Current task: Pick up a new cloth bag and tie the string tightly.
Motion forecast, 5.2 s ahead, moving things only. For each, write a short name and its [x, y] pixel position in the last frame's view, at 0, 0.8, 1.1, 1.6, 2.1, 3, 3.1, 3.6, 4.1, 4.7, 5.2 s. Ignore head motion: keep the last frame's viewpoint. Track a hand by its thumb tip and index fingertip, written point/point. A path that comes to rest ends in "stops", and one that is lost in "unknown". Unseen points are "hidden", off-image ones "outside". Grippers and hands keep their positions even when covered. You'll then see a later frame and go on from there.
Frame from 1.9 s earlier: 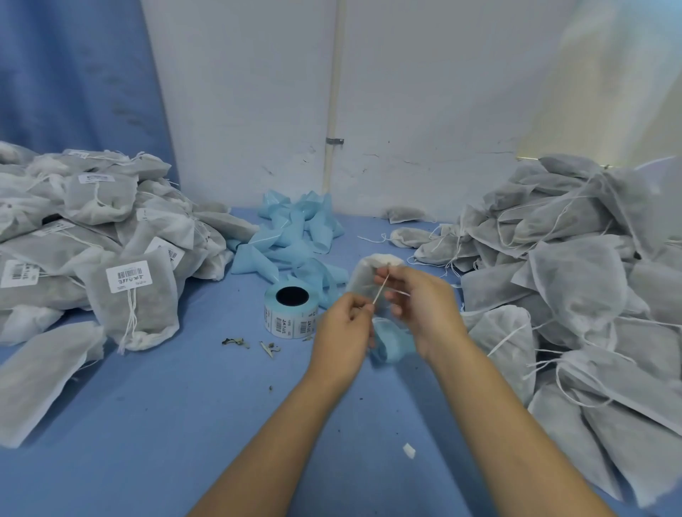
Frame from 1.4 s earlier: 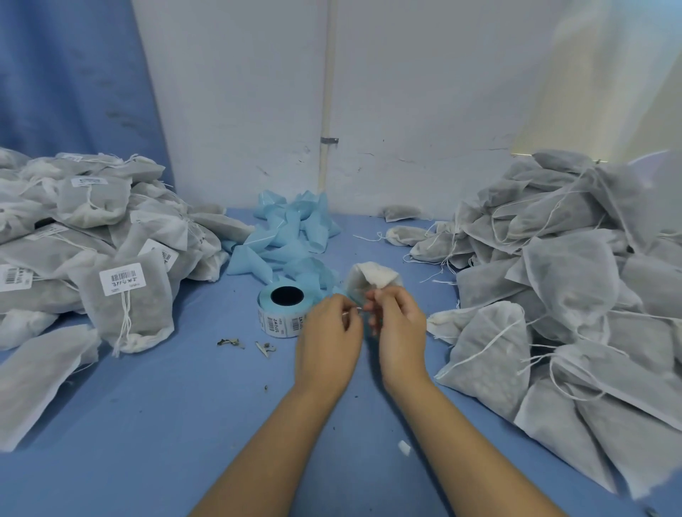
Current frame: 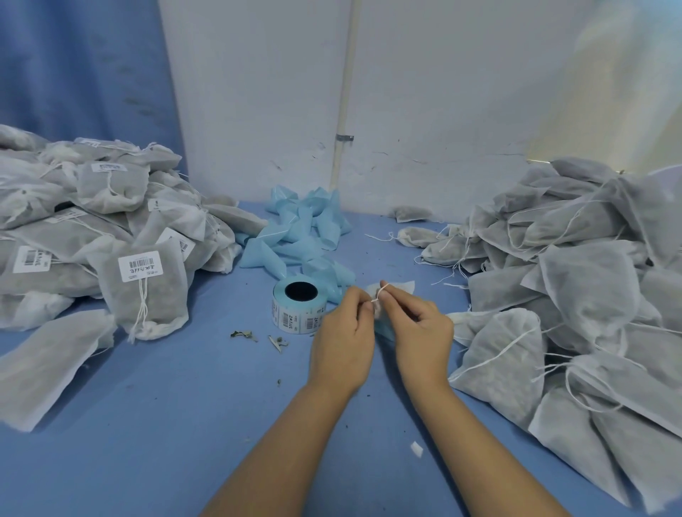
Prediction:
white drawstring cloth bag: [390, 295] [386, 296] [389, 296] [377, 296] [373, 295] [359, 262] [359, 263] [356, 257] [326, 262] [328, 290] [325, 334]
left hand: [367, 300]/[370, 314] [361, 293]/[372, 294] [369, 292]/[379, 296] [366, 292]/[375, 295] [370, 295]/[380, 297] [324, 241]/[325, 227] [327, 246]/[330, 231] [365, 255]/[352, 254] [327, 249]/[323, 245] [322, 282]/[321, 277] [316, 323]/[332, 319]
right hand: [381, 293]/[380, 280] [365, 303]/[370, 304] [377, 297]/[372, 300] [390, 280]/[387, 288] [400, 271]/[393, 272] [372, 271]/[382, 272] [372, 273]/[380, 274] [371, 279]/[380, 282] [352, 328]/[340, 288] [356, 311]/[350, 304] [381, 305]/[367, 298]

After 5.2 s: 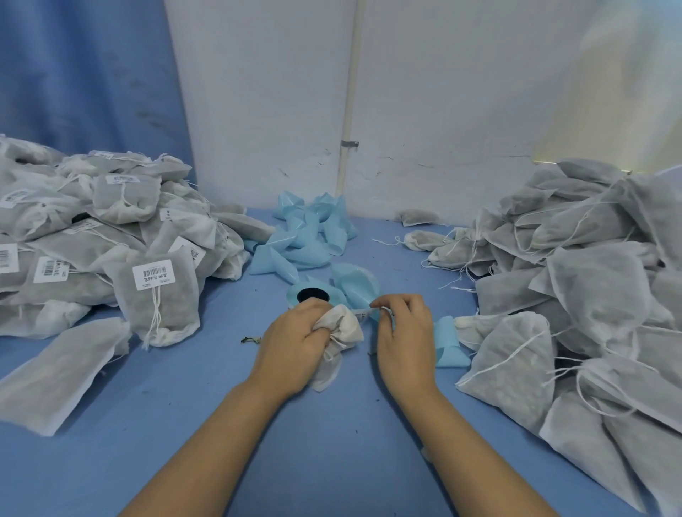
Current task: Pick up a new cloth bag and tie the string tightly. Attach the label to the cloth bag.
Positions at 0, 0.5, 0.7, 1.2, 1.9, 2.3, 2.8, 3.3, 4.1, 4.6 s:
white drawstring cloth bag: [334, 339] [327, 319] [354, 336] [334, 340] [338, 345] [336, 346] [335, 342] [336, 313] [306, 268] [328, 276]
white barcode label: hidden hidden hidden hidden hidden hidden hidden [383, 277] [337, 292] [345, 308]
left hand: [324, 328]/[340, 324] [312, 319]/[323, 310] [341, 332]/[358, 326] [327, 331]/[351, 323] [338, 342]/[355, 330] [337, 340]/[362, 330] [333, 337]/[343, 337] [331, 303]/[335, 295] [308, 269]/[299, 254] [331, 261]/[332, 266]
right hand: [388, 309]/[374, 303] [392, 309]/[388, 302] [370, 313]/[369, 306] [382, 308]/[376, 300] [356, 313]/[354, 304] [351, 318]/[345, 305] [364, 308]/[356, 305] [389, 294]/[391, 281] [326, 302]/[324, 304] [342, 289]/[337, 314]

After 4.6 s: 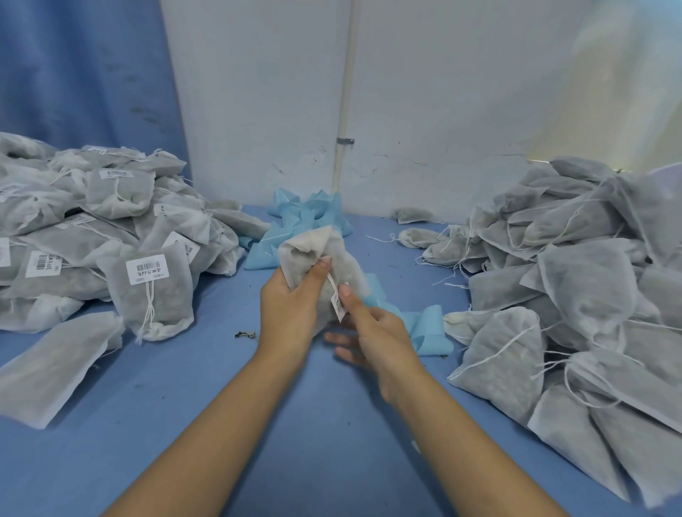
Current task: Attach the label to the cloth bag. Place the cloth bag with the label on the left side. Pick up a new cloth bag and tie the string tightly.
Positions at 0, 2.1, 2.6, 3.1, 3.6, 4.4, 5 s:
white drawstring cloth bag: [323, 272] [162, 182] stops
white drawstring cloth bag: [503, 362] [510, 365] [394, 251] [394, 284] [402, 275] [398, 291] [408, 293]
white barcode label: [339, 304] [145, 168] stops
left hand: [324, 255]/[326, 261] [522, 358]/[490, 332] [379, 258]/[380, 245] [351, 300]/[357, 279] [363, 305]/[372, 311] [362, 311]/[368, 286] [360, 314]/[367, 305]

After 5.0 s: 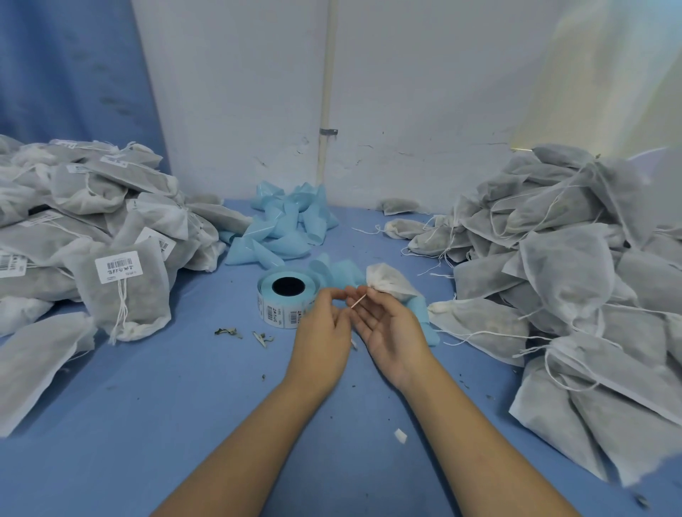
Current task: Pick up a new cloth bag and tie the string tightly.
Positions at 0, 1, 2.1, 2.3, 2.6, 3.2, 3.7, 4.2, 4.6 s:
white drawstring cloth bag: [390, 284] [355, 270] [367, 283] [370, 283] [368, 284] [365, 280] [359, 282] [357, 270] [339, 253]
left hand: [343, 306]/[350, 298] [348, 298]/[358, 297] [330, 285]/[336, 295] [340, 289]/[345, 297] [342, 291]/[349, 293] [346, 292]/[352, 298] [348, 294]/[351, 297] [335, 287]/[341, 265] [300, 252]/[311, 222]
right hand: [360, 291]/[356, 288] [361, 304]/[354, 282] [343, 301]/[338, 295] [341, 304]/[338, 302] [346, 306]/[351, 308] [362, 293]/[357, 294] [380, 289]/[373, 285] [380, 280]/[380, 278] [359, 270]/[372, 271]

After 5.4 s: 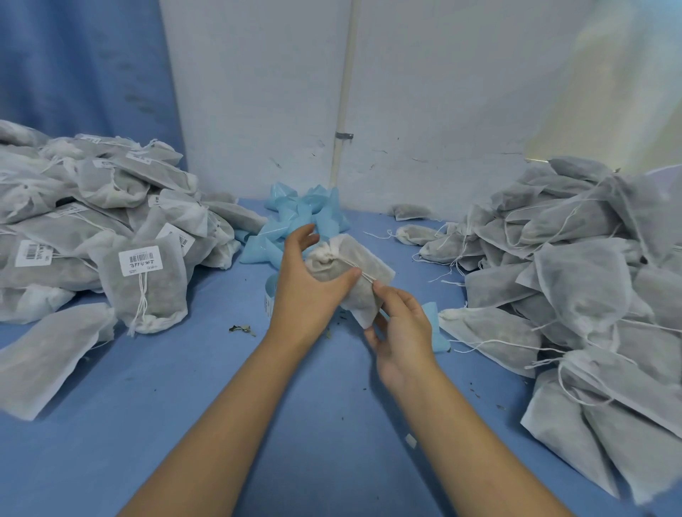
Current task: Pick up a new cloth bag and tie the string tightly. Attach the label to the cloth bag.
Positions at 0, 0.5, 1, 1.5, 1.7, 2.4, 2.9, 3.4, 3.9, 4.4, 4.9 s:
white drawstring cloth bag: [352, 274] [338, 269] [320, 264] [328, 281] [334, 322] [333, 331] [330, 335] [327, 335] [327, 335] [327, 334] [328, 321]
barcode label roll with blue backing: [273, 296] [273, 296] [283, 289] [292, 283] [295, 281] [302, 287] [303, 287] [303, 287] [304, 286] [304, 287] [294, 281]
left hand: [358, 267]/[320, 226] [349, 264]/[328, 257] [325, 257]/[319, 247] [322, 278]/[326, 267] [333, 313]/[323, 309] [330, 312]/[349, 314] [327, 333]/[336, 327] [325, 333]/[327, 328] [323, 332]/[335, 325] [320, 331]/[337, 323] [323, 317]/[333, 307]
right hand: [370, 284]/[381, 292] [354, 286]/[364, 295] [336, 325]/[329, 294] [343, 314]/[342, 295] [367, 307]/[367, 303] [390, 297]/[388, 300] [370, 306]/[380, 281] [356, 307]/[353, 299] [359, 303]/[357, 303] [362, 302]/[359, 303] [406, 293]/[402, 289]

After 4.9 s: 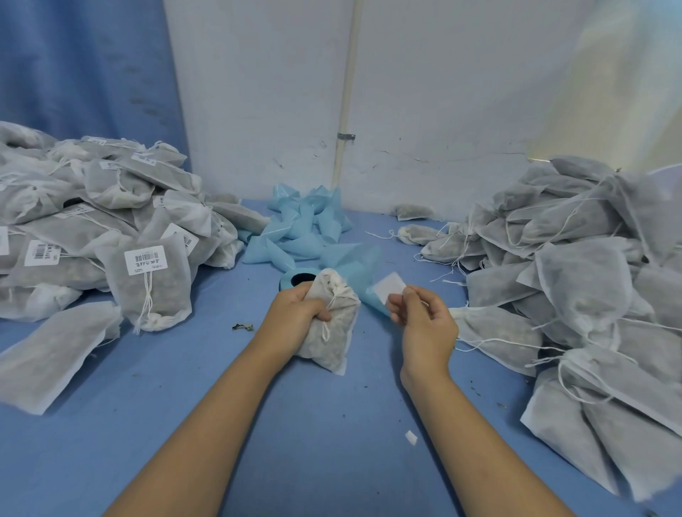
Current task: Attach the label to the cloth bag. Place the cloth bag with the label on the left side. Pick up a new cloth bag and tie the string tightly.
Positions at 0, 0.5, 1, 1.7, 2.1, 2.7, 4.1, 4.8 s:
white drawstring cloth bag: [329, 320] [324, 280] [321, 256] [353, 253] [370, 257] [133, 181] stops
white drawstring cloth bag: [499, 337] [499, 337] [499, 337] [499, 337] [499, 337] [499, 337] [421, 275] [373, 280]
white barcode label: [390, 288] [376, 278] [351, 278] [354, 282] [363, 276] [137, 160] stops
left hand: [324, 316]/[334, 306] [328, 275]/[321, 249] [333, 256]/[315, 226] [356, 258]/[345, 246] [354, 268]/[362, 269] [317, 236]/[305, 213] [373, 291]/[386, 282] [347, 285]/[365, 279]
right hand: [407, 292]/[403, 287] [384, 284]/[395, 258] [348, 281]/[349, 285] [355, 278]/[362, 273] [374, 268]/[376, 274] [361, 286]/[365, 279] [398, 288]/[382, 262] [376, 308]/[378, 330]

